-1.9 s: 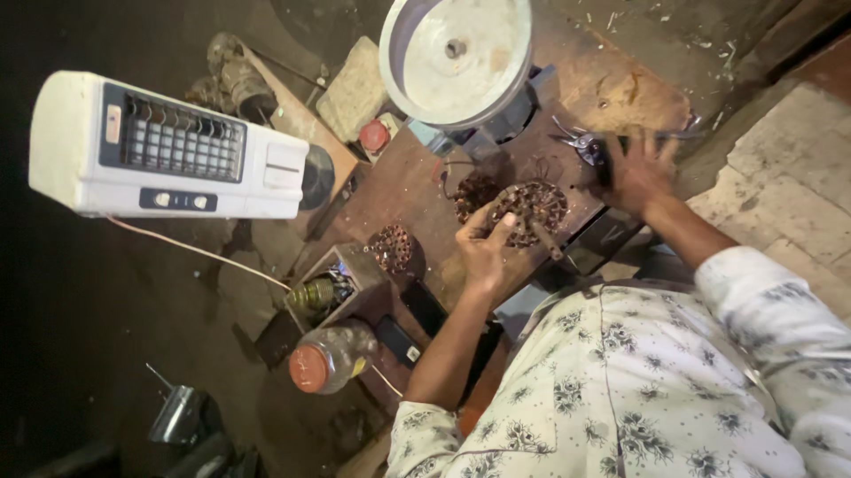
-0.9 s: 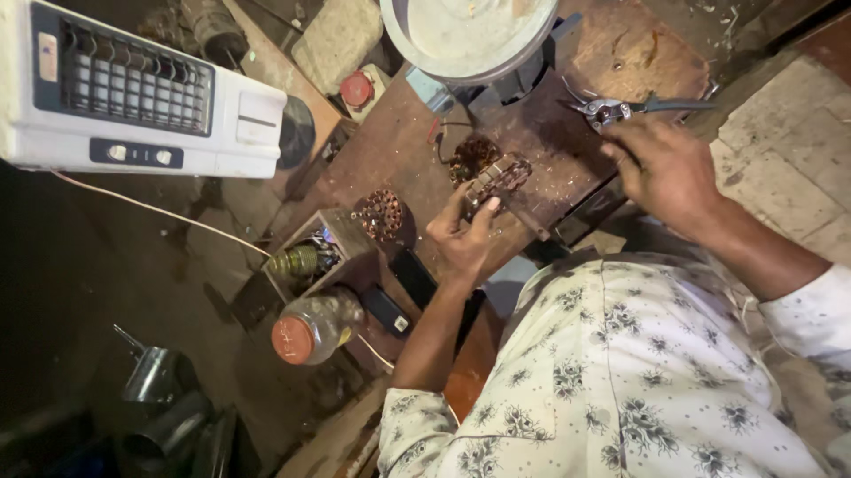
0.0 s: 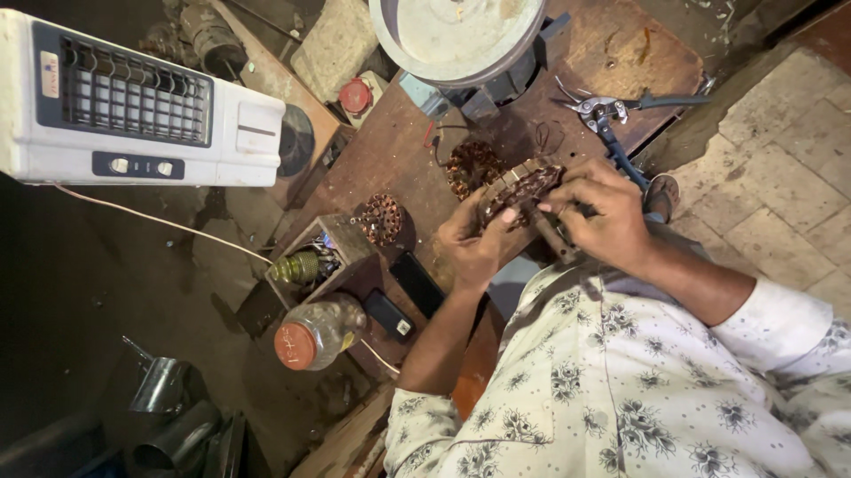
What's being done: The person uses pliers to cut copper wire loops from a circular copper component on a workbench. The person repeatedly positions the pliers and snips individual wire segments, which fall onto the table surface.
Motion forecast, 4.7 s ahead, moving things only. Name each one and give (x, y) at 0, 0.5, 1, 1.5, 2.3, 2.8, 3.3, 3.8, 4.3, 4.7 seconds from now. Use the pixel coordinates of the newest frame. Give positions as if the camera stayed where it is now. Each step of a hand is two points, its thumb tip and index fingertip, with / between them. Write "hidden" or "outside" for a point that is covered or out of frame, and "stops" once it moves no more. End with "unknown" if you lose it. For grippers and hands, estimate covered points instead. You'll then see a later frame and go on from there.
dark copper-wound stator with shaft: (520, 191) (528, 195) (535, 191) (534, 207) (561, 201) (548, 204) (549, 204) (550, 202) (544, 200) (544, 197)
left hand: (509, 209)/(493, 184) (523, 218)/(516, 192) (519, 214)/(504, 189) (528, 228)/(509, 204) (542, 222)/(531, 190) (531, 222)/(521, 193) (519, 219)/(512, 190) (523, 215)/(514, 187) (533, 227)/(516, 197) (534, 224)/(514, 195)
right hand: (563, 203)/(552, 197) (572, 202)/(573, 198) (559, 205)/(572, 189) (552, 208)/(551, 204) (579, 208)/(597, 206) (573, 208)/(580, 200) (570, 230)/(565, 196) (568, 209)/(567, 188) (573, 220)/(565, 207) (578, 199)/(585, 200)

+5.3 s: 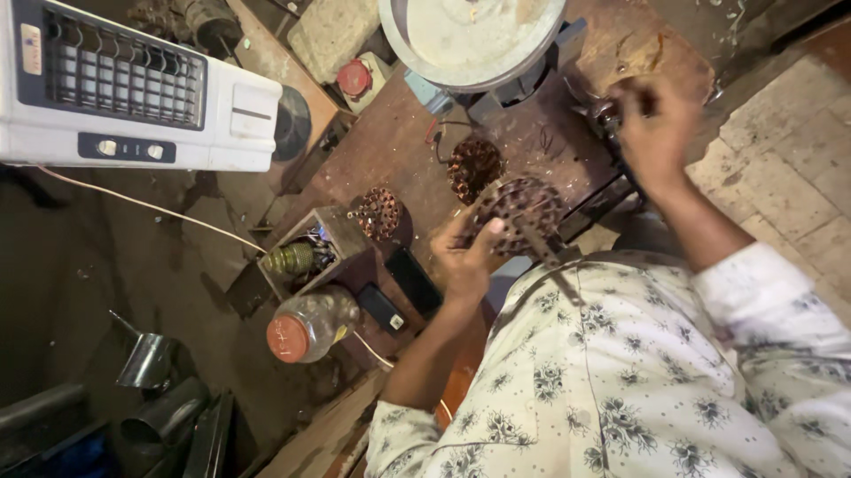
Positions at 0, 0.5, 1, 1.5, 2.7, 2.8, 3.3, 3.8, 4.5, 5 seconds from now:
dark copper-wound stator with shaft: (520, 214) (509, 242) (519, 207) (510, 197) (470, 226) (471, 225) (478, 230) (478, 229) (469, 228) (472, 224)
dark-handled cutting pliers: (614, 117) (613, 119) (609, 102) (574, 115) (566, 260) (564, 261) (551, 264) (545, 250) (551, 245) (521, 264)
left hand: (496, 225)/(492, 204) (493, 245)/(489, 236) (504, 210)/(503, 202) (495, 206)/(495, 197) (455, 232)/(447, 222) (459, 230)/(450, 220) (464, 232)/(452, 221) (467, 232)/(454, 220) (465, 231)/(449, 219) (465, 224)/(449, 214)
right hand: (626, 88)/(624, 90) (549, 125)/(558, 114) (555, 125)/(549, 111) (543, 135)/(536, 116) (620, 273)/(605, 267) (616, 265)/(611, 266) (617, 249)/(607, 255) (625, 236)/(595, 212) (614, 241)/(615, 228) (605, 256)/(593, 255)

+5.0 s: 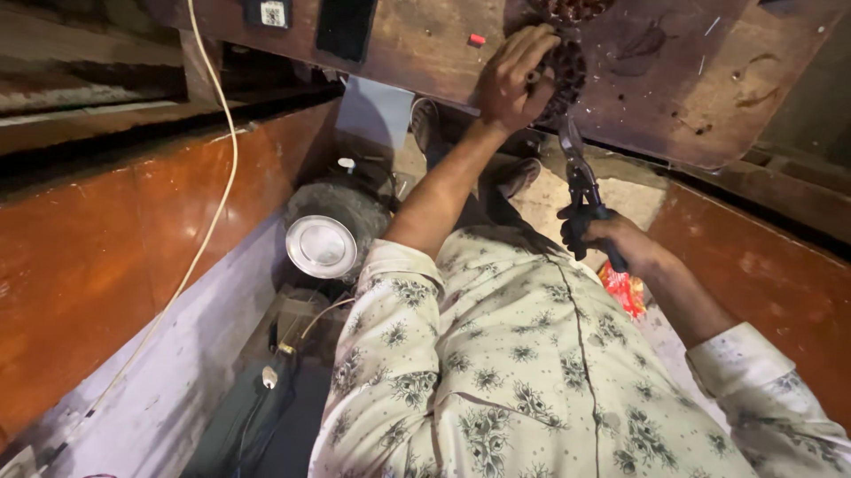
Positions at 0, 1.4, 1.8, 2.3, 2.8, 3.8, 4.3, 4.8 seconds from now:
left hand: (548, 68)/(551, 35) (547, 52)/(549, 25) (551, 60)/(555, 35) (545, 53)/(539, 20) (545, 53)/(542, 21) (553, 60)/(554, 30) (546, 57)/(542, 24) (549, 59)/(547, 27)
right hand: (584, 232)/(562, 215) (580, 236)/(560, 222) (576, 217)/(566, 201) (566, 221)/(570, 222) (578, 236)/(563, 219) (563, 217)/(561, 214) (579, 237)/(559, 224) (584, 236)/(564, 231)

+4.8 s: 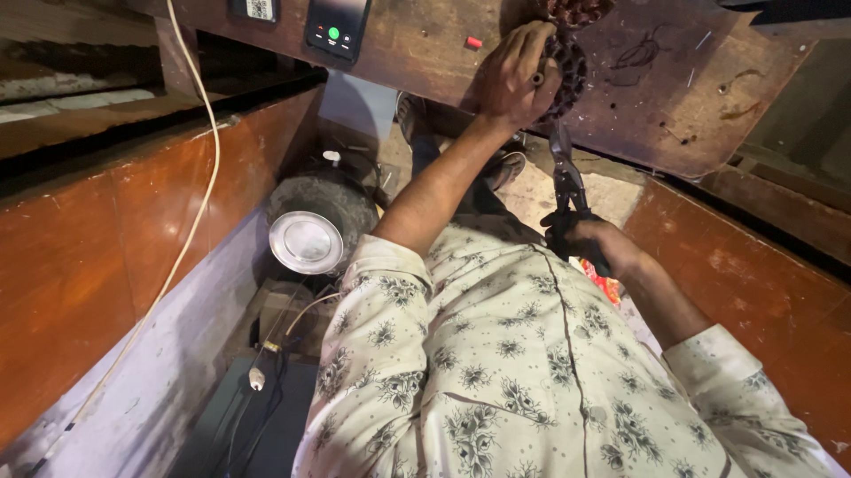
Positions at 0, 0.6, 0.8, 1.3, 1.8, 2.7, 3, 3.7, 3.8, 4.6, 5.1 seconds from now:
left hand: (548, 56)/(548, 23) (548, 57)/(548, 24) (549, 56)/(548, 25) (550, 59)/(550, 26) (543, 53)/(539, 12) (545, 56)/(538, 5) stops
right hand: (573, 235)/(553, 229) (573, 236)/(552, 228) (575, 232)/(554, 225) (561, 211)/(550, 202) (574, 226)/(555, 216) (577, 234)/(555, 227) (576, 231)/(557, 229) (574, 233)/(557, 230) (574, 232)/(558, 232) (559, 210)/(556, 206) (577, 230)/(556, 217)

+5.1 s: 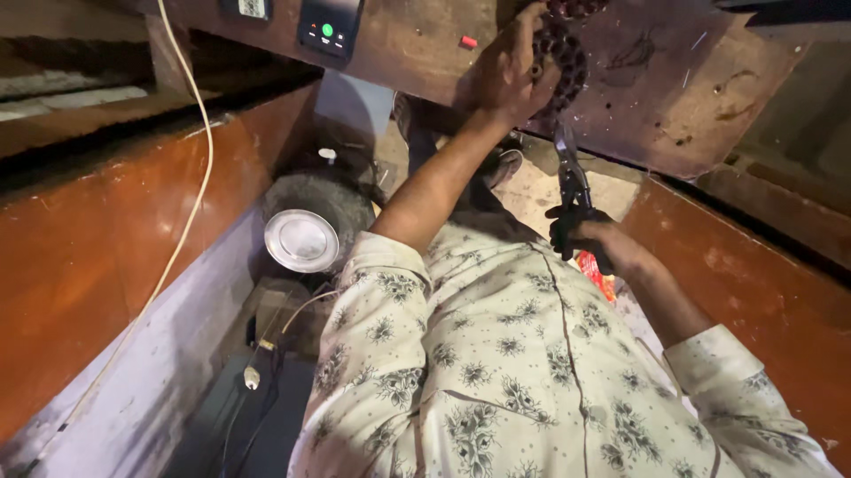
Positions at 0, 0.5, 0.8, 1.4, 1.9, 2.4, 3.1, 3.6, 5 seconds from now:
dark-handled cutting pliers: (573, 182) (568, 177) (573, 169) (568, 183) (567, 181) (567, 178) (560, 164) (571, 185) (570, 185)
left hand: (548, 56)/(540, 3) (553, 55)/(542, 2) (556, 58)/outside (555, 61)/(543, 14) (550, 54)/(526, 3) (550, 55)/(537, 1) (553, 57)/(540, 1) (553, 47)/outside (550, 54)/outside
right hand: (575, 231)/(554, 218) (574, 231)/(552, 222) (565, 218)/(555, 203) (562, 222)/(559, 214) (569, 230)/(547, 213) (567, 228)/(546, 215) (560, 210)/(546, 192) (563, 222)/(556, 189) (563, 228)/(553, 197)

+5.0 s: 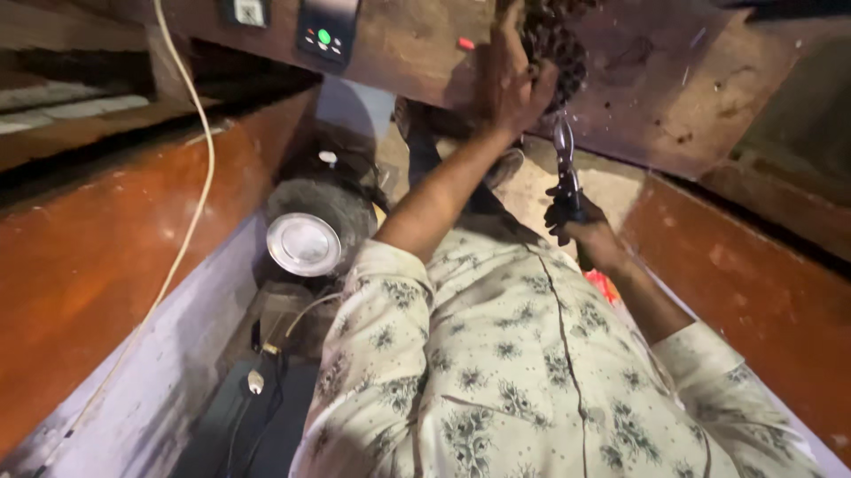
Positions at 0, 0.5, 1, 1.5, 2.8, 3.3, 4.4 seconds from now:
left hand: (545, 50)/outside (550, 53)/outside (561, 50)/(541, 0) (554, 50)/(538, 0) (547, 54)/outside (547, 55)/outside (544, 52)/outside
right hand: (562, 225)/(552, 194) (572, 220)/(546, 195) (550, 206)/(547, 190) (568, 224)/(545, 200) (568, 224)/(547, 198) (558, 218)/(541, 193) (569, 218)/(543, 197)

